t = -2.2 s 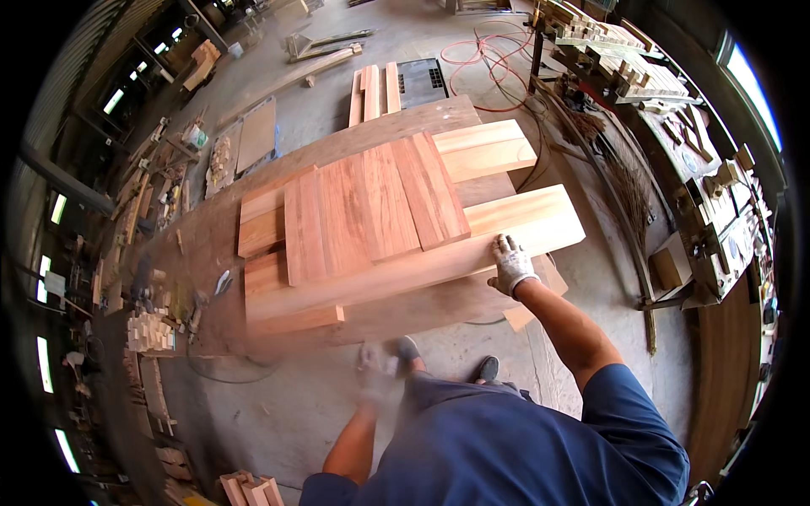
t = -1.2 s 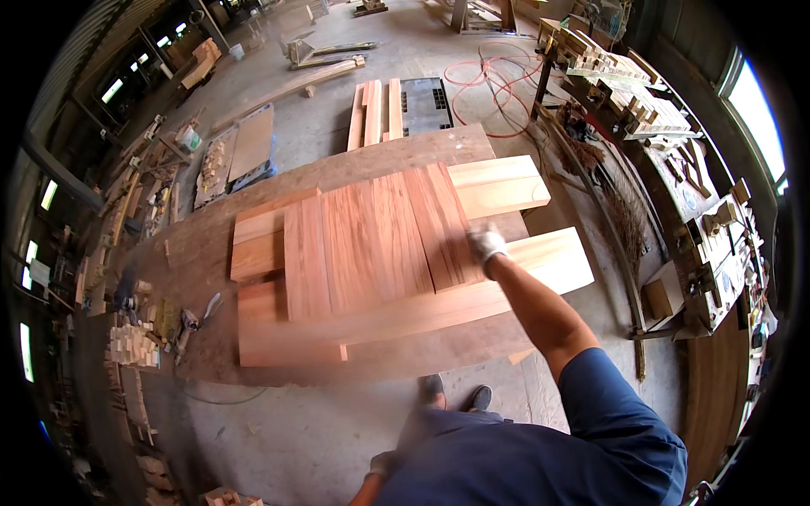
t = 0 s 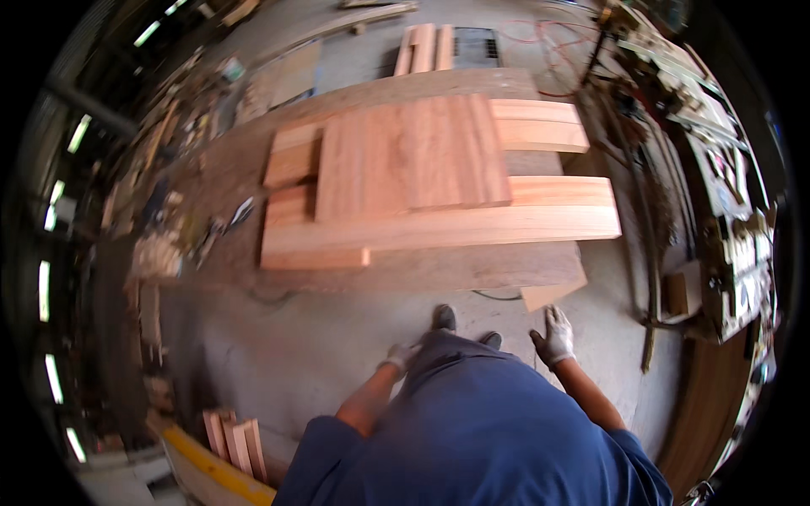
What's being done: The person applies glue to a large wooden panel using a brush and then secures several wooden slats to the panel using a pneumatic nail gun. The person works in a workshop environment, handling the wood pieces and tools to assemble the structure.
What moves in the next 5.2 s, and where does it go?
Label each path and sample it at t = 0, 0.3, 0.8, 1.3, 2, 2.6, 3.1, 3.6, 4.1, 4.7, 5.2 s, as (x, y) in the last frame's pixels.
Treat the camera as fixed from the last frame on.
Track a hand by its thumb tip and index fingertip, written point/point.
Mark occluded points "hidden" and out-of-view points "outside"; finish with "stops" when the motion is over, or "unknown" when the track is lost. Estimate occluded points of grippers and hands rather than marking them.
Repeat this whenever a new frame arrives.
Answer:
left hand: (419, 350)/(419, 350) (423, 356)/(421, 357) (413, 381)/(414, 374) (376, 298)/(359, 278) (385, 296)/(368, 271) (384, 294)/(371, 271) (384, 295)/(369, 270) (386, 308)/(369, 278) (413, 363)/(413, 362) (495, 335)/(498, 336) (553, 299)/(554, 298)
right hand: (533, 334)/(549, 308) (535, 331)/(545, 304) (514, 303)/(525, 266) (516, 305)/(533, 265) (519, 309)/(535, 269) (519, 310)/(537, 266) (517, 311)/(533, 269) (501, 307)/(519, 276) (553, 429)/(556, 436) (590, 388)/(587, 390) (615, 390)/(608, 396)

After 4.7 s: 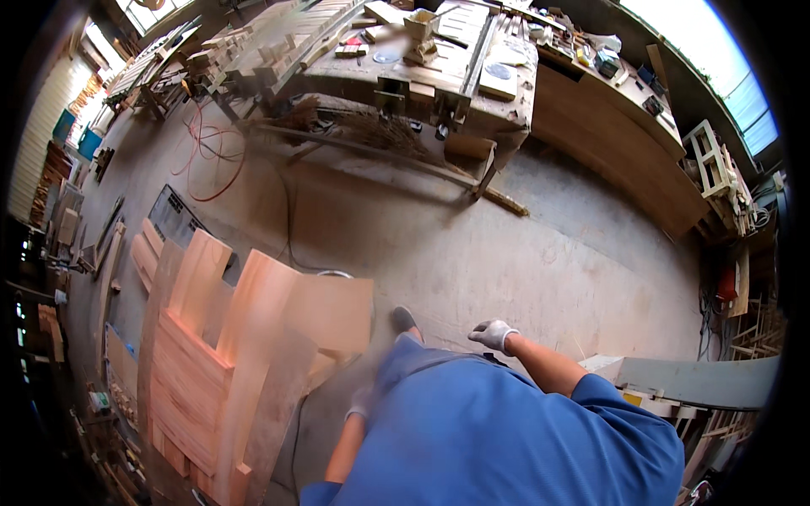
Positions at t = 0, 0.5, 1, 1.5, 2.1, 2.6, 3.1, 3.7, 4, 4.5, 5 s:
glue roller with square hopper, handle and stick: (420, 27) (420, 27) (420, 27) (420, 27) (424, 35) (423, 32) (439, 3) (372, 78) (337, 148) (272, 363) (203, 367)
left hand: (373, 394)/(377, 389) (366, 328)/(367, 325) (370, 326)/(373, 331) (361, 167)/(352, 167) (426, 76)/(400, 65) (428, 73)/(405, 67) (427, 68)/(399, 58) (402, 110)/(403, 104) (374, 182)/(372, 170) (405, 407)/(397, 397) (392, 435)/(389, 430)
right hand: (470, 337)/(475, 334) (498, 299)/(504, 303) (506, 196)/(509, 207) (475, 66)/(481, 67) (447, 61)/(453, 64) (446, 59)/(453, 64) (459, 36)/(464, 38) (417, 112)/(396, 96) (401, 172)/(367, 166) (339, 364)/(338, 349) (245, 382)/(257, 378)

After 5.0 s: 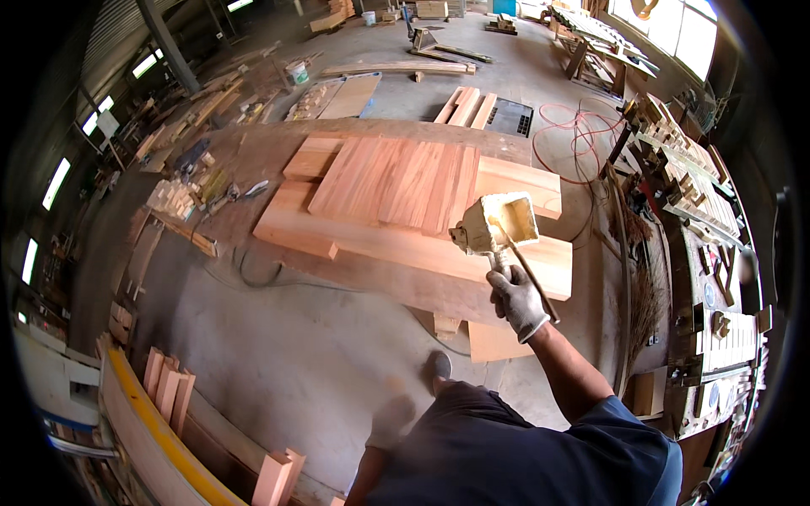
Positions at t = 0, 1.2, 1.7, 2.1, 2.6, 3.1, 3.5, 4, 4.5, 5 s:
glue roller with square hopper, handle and stick: (497, 225) (439, 185) (473, 168) (455, 165) (338, 135) (471, 157) (515, 156) (382, 138) (365, 134) (533, 160)
left hand: (407, 404)/(408, 399) (327, 213)/(316, 205) (345, 197)/(323, 189) (346, 202)/(323, 192) (352, 201)/(328, 192) (344, 200)/(323, 190) (345, 196)/(323, 189) (355, 204)/(330, 194) (350, 200)/(326, 192) (341, 204)/(321, 192)
right hand: (492, 272)/(494, 282) (454, 223)/(464, 232) (484, 197)/(498, 210) (471, 182)/(489, 190) (355, 145)/(368, 151) (485, 185)/(500, 182) (529, 185)/(538, 188) (398, 154)/(409, 153) (385, 149)/(393, 149) (550, 182)/(558, 180)

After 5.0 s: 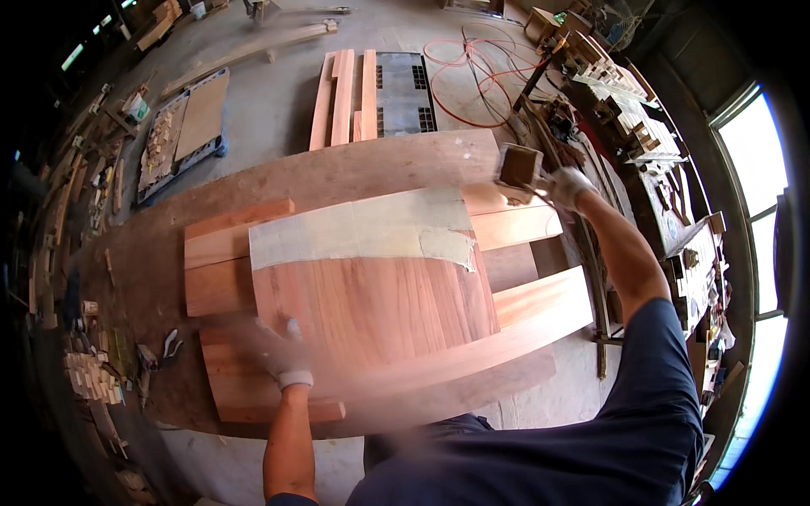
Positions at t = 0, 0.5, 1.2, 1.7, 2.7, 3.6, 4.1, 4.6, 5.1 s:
glue roller with square hopper, handle and stick: (518, 173) (425, 189) (277, 253) (539, 226) (251, 294) (492, 273) (249, 314) (326, 318) (543, 284)
left hand: (290, 324)/(254, 321) (300, 322)/(260, 322) (303, 318)/(265, 320) (294, 316)/(255, 317) (312, 361)/(283, 355) (298, 362)/(270, 356) (311, 358)/(280, 351) (308, 370)/(274, 362) (301, 372)/(268, 363)
right hand: (545, 198)/(550, 192) (453, 212)/(469, 205) (318, 262)/(327, 256) (562, 250)/(573, 254) (290, 311)/(299, 300) (520, 295)/(533, 288) (290, 328)/(301, 314) (366, 332)/(376, 322) (563, 306)/(575, 303)

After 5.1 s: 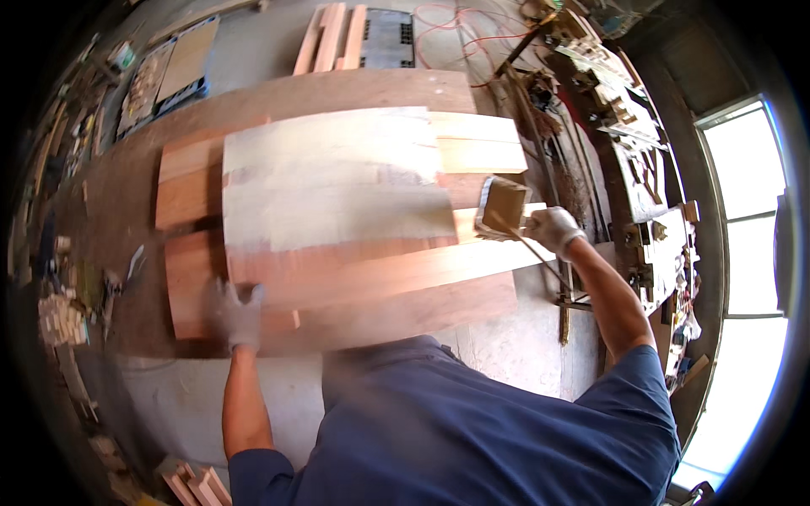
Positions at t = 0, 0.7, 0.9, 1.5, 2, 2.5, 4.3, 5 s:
glue roller with square hopper, handle and stick: (502, 209) (237, 253) (214, 248) (469, 225) (440, 229) (205, 268) (373, 184) (477, 220)
left hand: (258, 290)/(227, 281) (273, 286)/(241, 274) (274, 287)/(245, 272) (259, 291)/(232, 278) (263, 290)/(237, 275) (262, 303)/(229, 292) (252, 308)/(218, 296) (244, 305)/(211, 294)
right hand: (522, 232)/(535, 231) (270, 257)/(286, 249) (247, 259)/(260, 252) (489, 242)/(495, 241) (466, 247)/(479, 246) (242, 272)/(255, 263) (404, 202)/(410, 197) (478, 266)/(478, 280)

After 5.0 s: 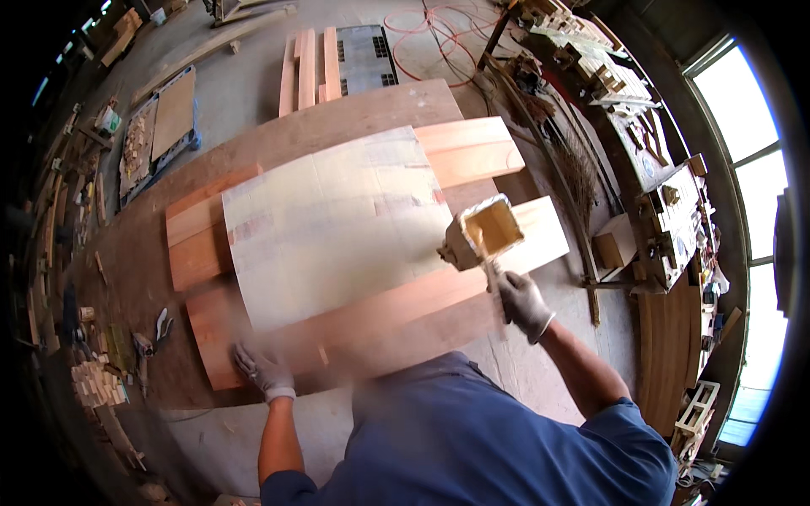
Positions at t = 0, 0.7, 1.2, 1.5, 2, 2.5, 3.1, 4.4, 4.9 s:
glue roller with square hopper, handle and stick: (483, 233) (413, 87) (498, 270) (472, 249) (388, 90) (447, 239) (396, 175) (371, 207) (321, 119)
left hand: (274, 348)/(241, 342) (278, 350)/(243, 346) (281, 348)/(247, 342) (253, 346)/(232, 335) (237, 342)/(215, 337) (241, 339)/(217, 330) (223, 319)/(202, 312) (227, 316)/(203, 307) (230, 317)/(205, 310)
right hand: (492, 279)/(494, 292) (414, 111)/(420, 133) (501, 301)/(497, 324) (476, 284)/(478, 307) (390, 122)/(394, 144) (447, 275)/(452, 299) (399, 212)/(407, 235) (374, 247)/(384, 272) (327, 153)/(335, 175)

